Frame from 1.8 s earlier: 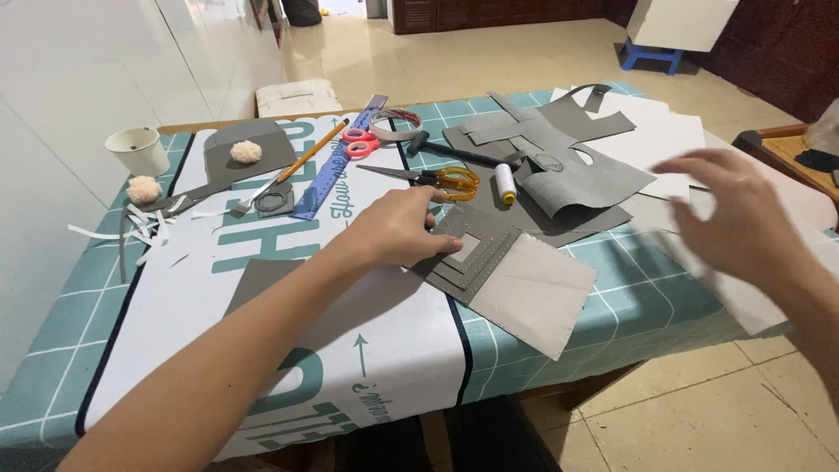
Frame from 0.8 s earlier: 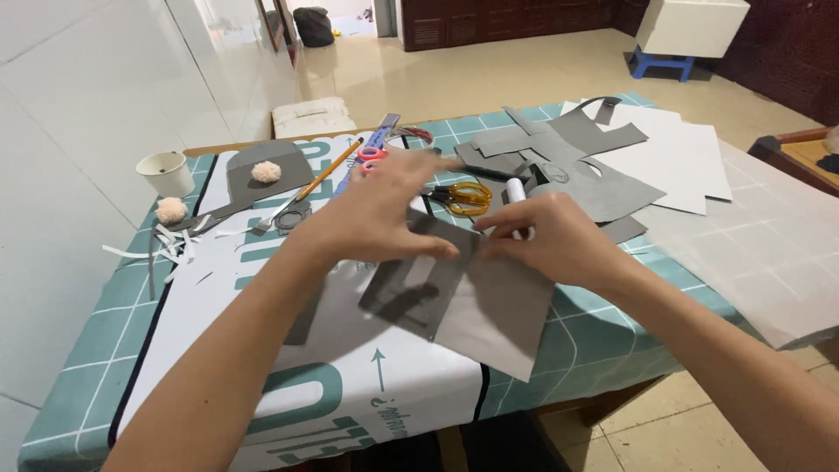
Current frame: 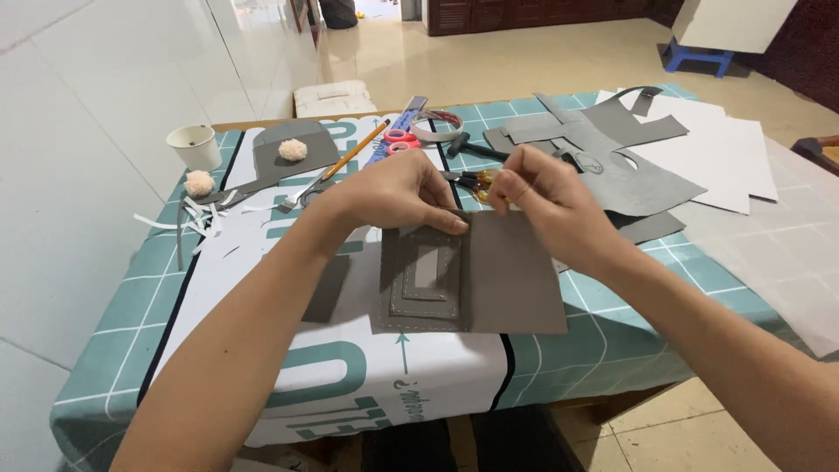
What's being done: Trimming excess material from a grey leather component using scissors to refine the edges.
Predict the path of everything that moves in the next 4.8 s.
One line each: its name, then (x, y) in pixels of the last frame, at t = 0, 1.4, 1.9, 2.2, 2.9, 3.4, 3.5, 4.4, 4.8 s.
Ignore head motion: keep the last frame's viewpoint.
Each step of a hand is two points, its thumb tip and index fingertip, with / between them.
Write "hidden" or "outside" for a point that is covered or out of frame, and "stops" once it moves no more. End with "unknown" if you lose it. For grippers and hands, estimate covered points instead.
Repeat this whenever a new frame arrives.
grey stitched leather wallet panel: (469, 273) (446, 277) stops
sewing needle with white thread: (496, 194) (565, 169) (543, 187) (543, 197) (495, 154) (482, 147) (478, 145) (460, 189) (486, 192)
left hand: (463, 228)/(463, 220) (551, 189)/(559, 174) (538, 194)/(553, 190) (525, 201)/(530, 208) (480, 165)/(484, 162) (464, 145)/(472, 151) (451, 133)/(464, 145) (442, 185)/(451, 180) (491, 206)/(516, 153)
right hand: (496, 170)/(498, 196) (575, 157)/(576, 212) (547, 175)/(551, 234) (553, 187)/(543, 203) (523, 100)/(514, 125) (511, 109)/(501, 130) (508, 109)/(499, 133) (470, 224)/(475, 185) (456, 215)/(460, 218)

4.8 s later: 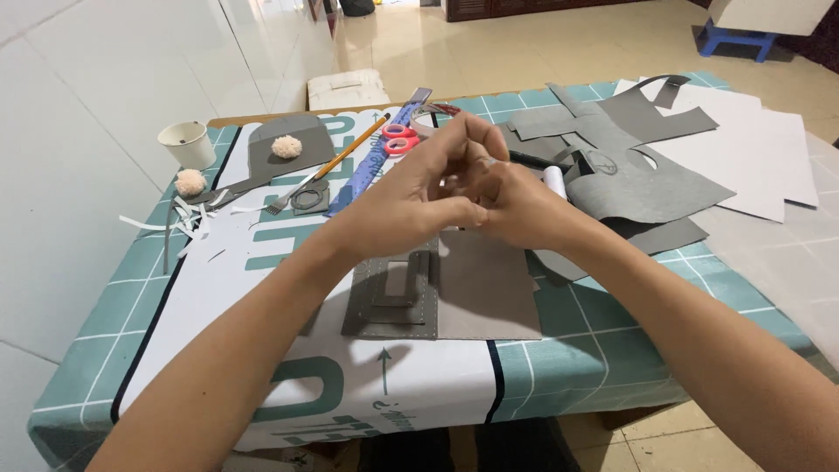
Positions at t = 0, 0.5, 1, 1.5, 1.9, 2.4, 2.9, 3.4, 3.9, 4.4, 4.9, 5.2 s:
grey stitched leather wallet panel: (439, 281) (451, 289) (447, 262) (445, 247) (447, 251) (440, 230) (446, 247) (440, 252) (444, 256) (457, 249) (484, 259) (483, 254)
sewing needle with white thread: (480, 197) (456, 177) (456, 181) (447, 221) (457, 211) (449, 234) (468, 213) (460, 234) (481, 210) (501, 182) (489, 181) (481, 171)
left hand: (481, 215)/(509, 156) (450, 198)/(438, 148) (428, 222)/(424, 220) (421, 209)/(414, 206) (424, 213)/(418, 209) (410, 190)/(411, 192) (415, 206)/(418, 203) (412, 212)/(414, 209) (415, 211)/(413, 208) (430, 206)/(425, 204) (491, 194)/(501, 169) (476, 169)/(487, 180)
right hand: (450, 219)/(456, 222) (461, 166)/(454, 196) (467, 174)/(461, 200) (456, 213)/(452, 214) (468, 206)/(457, 214) (462, 227)/(447, 237) (483, 207)/(466, 205) (474, 230)/(461, 228) (496, 212)/(485, 205) (522, 161)/(531, 165) (498, 140)/(494, 148) (490, 142)/(487, 139)

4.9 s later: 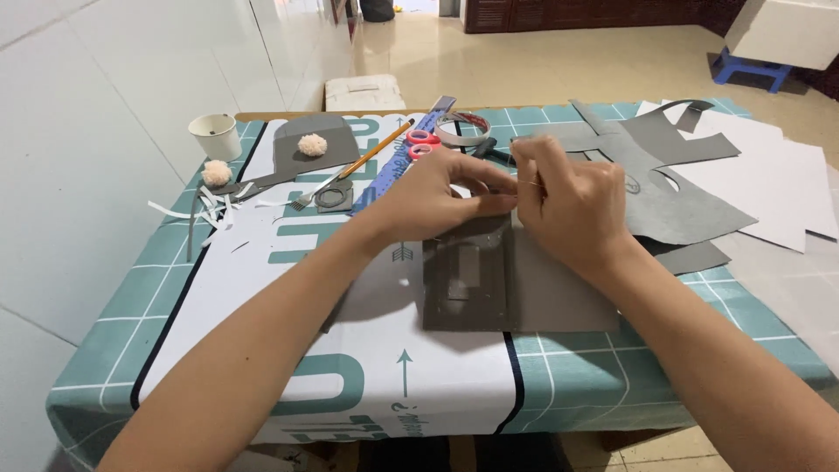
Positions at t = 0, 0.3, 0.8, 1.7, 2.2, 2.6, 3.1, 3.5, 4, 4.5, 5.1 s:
grey stitched leather wallet panel: (509, 267) (508, 263) (452, 243) (468, 286) (469, 287) (469, 286) (478, 275) (478, 275) (478, 275) (491, 272) (490, 268)
sewing needle with white thread: (516, 191) (509, 182) (444, 165) (447, 160) (438, 151) (435, 134) (460, 160) (555, 116) (614, 111) (596, 164) (671, 98)
left hand: (520, 204)/(529, 181) (505, 180)/(514, 191) (442, 153)/(441, 165) (453, 153)/(457, 168) (441, 145)/(436, 159) (435, 127)/(430, 140) (453, 140)/(449, 151) (446, 183)/(452, 149) (483, 144)/(484, 122) (490, 269)/(497, 228) (492, 267)/(484, 248)
right hand: (528, 152)/(524, 160) (520, 153)/(517, 151) (484, 219)/(470, 212) (438, 278)/(430, 270) (438, 284)/(426, 275) (441, 281)/(424, 276) (494, 183)/(478, 187) (563, 115)/(548, 117) (618, 90)/(623, 100) (639, 85)/(584, 137) (687, 77)/(690, 62)

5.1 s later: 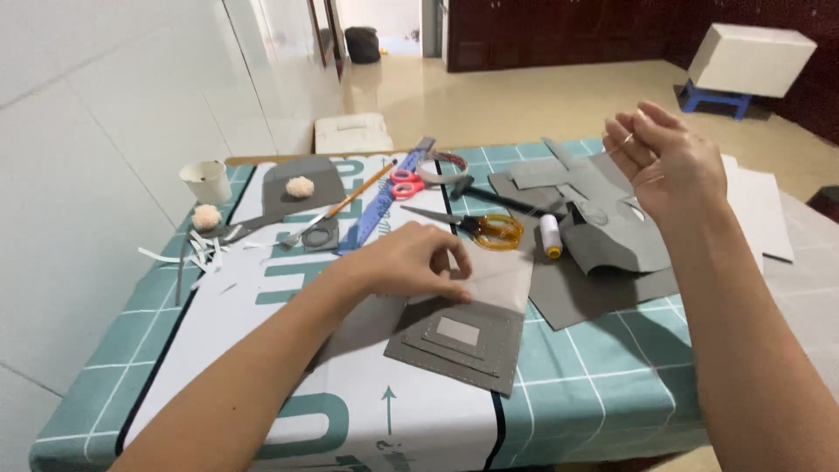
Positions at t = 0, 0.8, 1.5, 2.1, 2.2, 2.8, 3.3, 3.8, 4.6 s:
grey stitched leather wallet panel: (468, 303) (439, 281) (426, 271) (458, 287) (462, 288) (431, 233) (429, 224) (460, 271) (431, 250)
sewing needle with white thread: (628, 139) (611, 150) (610, 133) (558, 136) (562, 144) (539, 192) (419, 304) (472, 224) (476, 204)
left hand: (472, 301)/(465, 282) (410, 255)/(422, 240) (410, 240)/(385, 233) (447, 230)/(433, 236) (465, 235)/(452, 239) (401, 210)/(401, 194) (393, 192)/(398, 179) (464, 276)/(455, 202) (405, 231)/(427, 173)
right hand: (639, 121)/(641, 107) (613, 149)/(614, 111) (613, 107)/(608, 101) (569, 143)/(553, 148) (564, 146)/(549, 155) (553, 192)/(534, 198) (439, 291)/(431, 302) (486, 225)/(472, 236) (483, 199)/(470, 203)

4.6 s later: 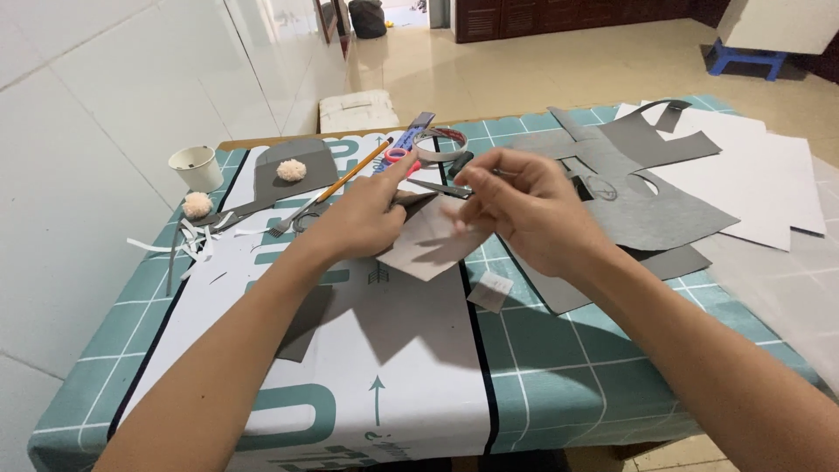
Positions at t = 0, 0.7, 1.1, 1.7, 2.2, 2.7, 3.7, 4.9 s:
grey stitched leather wallet panel: (417, 231) (428, 234) (425, 199) (370, 154) (348, 153) (428, 183) (473, 193) (469, 215)
sewing needle with white thread: (459, 181) (451, 193) (454, 190) (421, 198) (418, 207) (454, 184) hidden hidden
left hand: (392, 212)/(415, 149) (397, 204)/(424, 152) (404, 160)/(416, 127) (327, 144)/(339, 97) (314, 146)/(315, 107) (419, 173)/(400, 116) (425, 153)/(426, 120) (412, 168)/(421, 166)
right hand: (467, 175)/(453, 179) (463, 188)/(448, 198) (467, 176)/(452, 185) (468, 239)/(428, 243) (448, 202)/(427, 211) (462, 188)/(448, 192) (462, 178)/(450, 181) (458, 195)/(461, 206)

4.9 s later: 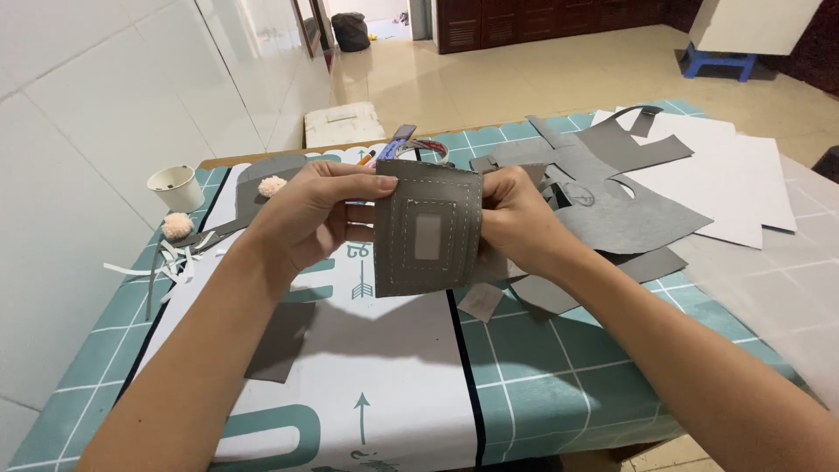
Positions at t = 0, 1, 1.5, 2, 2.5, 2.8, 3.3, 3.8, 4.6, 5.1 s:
left hand: (389, 182)/(399, 179) (400, 187)/(406, 188) (402, 187)/(410, 185) (408, 196)/(410, 185) (410, 192)/(409, 179) (404, 190)/(408, 176) (404, 192)/(415, 182) (404, 195)/(410, 181) (416, 193)/(415, 175) (405, 178)/(405, 166)
right hand: (436, 206)/(439, 217) (430, 216)/(444, 233) (432, 211)/(437, 217) (430, 210)/(440, 230) (433, 209)/(436, 220) (438, 200)/(434, 202) (438, 207)/(435, 208) (432, 203)/(431, 208) (430, 216)/(440, 229) (431, 208)/(430, 199)

